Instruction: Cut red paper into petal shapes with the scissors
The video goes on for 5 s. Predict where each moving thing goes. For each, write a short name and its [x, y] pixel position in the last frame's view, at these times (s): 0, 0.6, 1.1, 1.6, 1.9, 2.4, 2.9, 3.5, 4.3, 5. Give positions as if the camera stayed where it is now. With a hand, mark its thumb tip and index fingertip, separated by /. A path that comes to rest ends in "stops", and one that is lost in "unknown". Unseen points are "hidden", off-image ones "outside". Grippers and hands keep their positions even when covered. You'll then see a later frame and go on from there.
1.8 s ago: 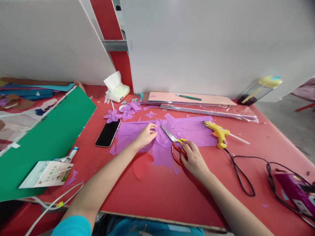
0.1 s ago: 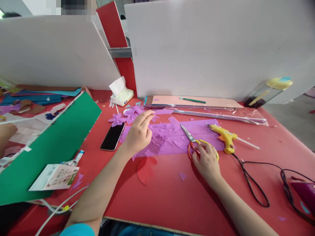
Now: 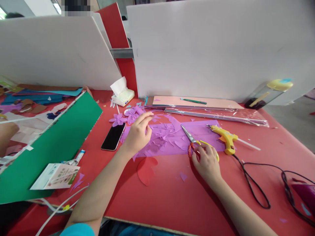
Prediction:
red paper petal template: [146, 170] [146, 170] [145, 176] [145, 174] [148, 171] [156, 156] [163, 144] [162, 144] [161, 141] [163, 133]
purple paper piece: [156, 117] [148, 127] [147, 123] [146, 120] [146, 121] [151, 119] [156, 123] [159, 121] [162, 117] [157, 117]
left hand: [146, 124]/[155, 117] [141, 122]/[148, 119] [139, 119]/[145, 113] [137, 119]/[141, 110] [137, 119]/[141, 110] [146, 126]/[147, 108] [146, 132]/[154, 115] [150, 134]/[160, 116] [156, 134]/[160, 114] [154, 133]/[156, 113]
right hand: [195, 151]/[194, 151] [159, 180]/[153, 173] [144, 190]/[142, 169] [149, 176]/[146, 176] [152, 171]/[148, 173] unknown

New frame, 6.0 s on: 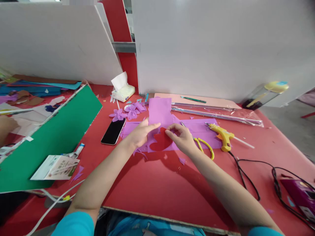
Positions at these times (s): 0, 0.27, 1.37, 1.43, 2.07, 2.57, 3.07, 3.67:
red paper petal template: [160, 140] [160, 141] [161, 144] [161, 144] [161, 138] [159, 136] [154, 140] [152, 144]
purple paper piece: [160, 116] [159, 118] [160, 121] [161, 121] [158, 118] [158, 118] [158, 121] [160, 127]
left hand: [160, 123]/[162, 118] [159, 124]/[157, 124] [166, 129]/[165, 127] [166, 128]/[164, 127] [161, 124]/[161, 123] [162, 127]/[156, 127] [158, 130]/[156, 125] [158, 135]/[157, 131]
right hand: [165, 130]/[167, 133] [166, 131]/[167, 134] [166, 131]/[167, 131] [166, 131]/[168, 130] [167, 136]/[170, 135] [164, 137]/[171, 140] [188, 143]/[189, 148] [194, 145]/[195, 142]

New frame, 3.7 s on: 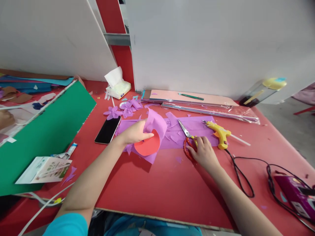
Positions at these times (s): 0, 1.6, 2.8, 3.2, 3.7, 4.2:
scissors with red and yellow handles: [190, 138] [190, 148] [188, 158] [187, 159] [185, 158] [185, 157]
red paper petal template: [148, 144] [145, 142] [150, 151] [149, 151] stops
left hand: [154, 134]/[152, 130] [151, 130]/[150, 121] [158, 138]/[157, 127] [157, 139]/[157, 130] [155, 138]/[156, 129] [154, 137]/[155, 128]
right hand: [190, 143]/[192, 140] [185, 157]/[190, 155] [189, 169]/[185, 165] [190, 167]/[186, 166] [188, 166]/[185, 168] [189, 165]/[186, 169]

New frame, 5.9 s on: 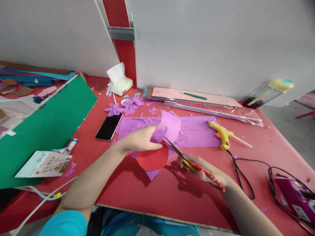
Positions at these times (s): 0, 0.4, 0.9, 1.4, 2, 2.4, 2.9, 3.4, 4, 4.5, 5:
scissors with red and yellow handles: [187, 160] [187, 160] [186, 159] [185, 159] [185, 158] [185, 157] [185, 158] [185, 159] [184, 161] [184, 160] [195, 147]
red paper petal template: [153, 158] [156, 159] [156, 159] [154, 160] [153, 158] [150, 153] [151, 157] [155, 162] [157, 167] [160, 166] [163, 154]
purple paper piece: [166, 130] [169, 131] [169, 131] [168, 133] [166, 132] [162, 132] [164, 133] [164, 137] [167, 143] [168, 142] [163, 166]
left hand: [165, 146]/[169, 131] [165, 147]/[170, 132] [164, 147]/[171, 129] [163, 148]/[168, 125] [163, 146]/[165, 121] [159, 143]/[164, 122] [161, 145]/[165, 125] [165, 151]/[167, 128] [168, 156]/[171, 133] [171, 153]/[175, 138] [168, 141]/[170, 124]
right hand: [200, 173]/[180, 168] [198, 172]/[182, 170] [193, 170]/[185, 171] [184, 170]/[187, 171] [183, 169]/[189, 171] [182, 168]/[188, 169] [186, 172]/[188, 170] [193, 172]/[188, 169] [191, 172]/[189, 171] [187, 167]/[190, 171] [188, 149]/[189, 157]

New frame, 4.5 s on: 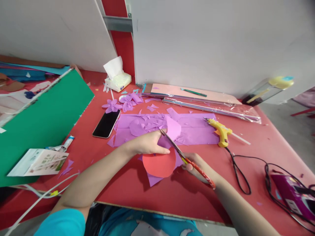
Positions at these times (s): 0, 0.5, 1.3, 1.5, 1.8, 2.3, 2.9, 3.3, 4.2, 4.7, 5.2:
scissors with red and yellow handles: [184, 157] [195, 144] [177, 132] [178, 133] [179, 136] [180, 135] [182, 135] [182, 134] [184, 140] [182, 143] [180, 147]
red paper petal template: [159, 163] [162, 151] [160, 136] [157, 136] [157, 136] [158, 139] [159, 139] [160, 139] [158, 126] [160, 120] [162, 127]
purple paper piece: [167, 139] [162, 164] [152, 147] [151, 147] [151, 147] [156, 151] [157, 152] [158, 151] [152, 113] [151, 106] [153, 113]
left hand: [170, 151]/[174, 135] [167, 139]/[170, 121] [162, 133]/[159, 129] [159, 132]/[156, 129] [158, 131]/[156, 129] [158, 136]/[152, 136] [156, 134]/[155, 122] [154, 135]/[162, 135] [156, 126]/[160, 120] [156, 123]/[161, 114] [157, 129]/[164, 121]
right hand: [186, 165]/[189, 168] [187, 146]/[188, 154] [165, 135]/[170, 136] [166, 138]/[171, 137] [167, 138]/[173, 139] [167, 137]/[173, 139] [169, 136]/[173, 137] [169, 135]/[173, 137] [175, 141]/[174, 142] unknown

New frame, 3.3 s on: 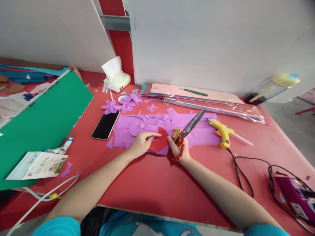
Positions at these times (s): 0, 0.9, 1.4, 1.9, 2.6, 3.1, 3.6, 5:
scissors with red and yellow handles: [182, 135] [184, 141] [182, 145] [179, 149] [177, 152] [175, 154] hidden hidden
red paper petal template: [159, 141] [156, 128] [159, 122] [160, 130] [157, 115] [156, 113] [161, 117] [163, 118]
purple paper piece: [157, 153] [150, 114] [149, 108] [152, 115] [139, 105] [137, 104] [145, 109] [146, 113]
left hand: [153, 136]/[161, 137] [155, 128]/[159, 121] [154, 126]/[160, 116] [156, 132]/[162, 123] [153, 121]/[152, 106] [152, 123]/[150, 104] [157, 125]/[158, 110] [160, 126]/[165, 113]
right hand: [169, 137]/[173, 138] [175, 143]/[174, 144] unknown

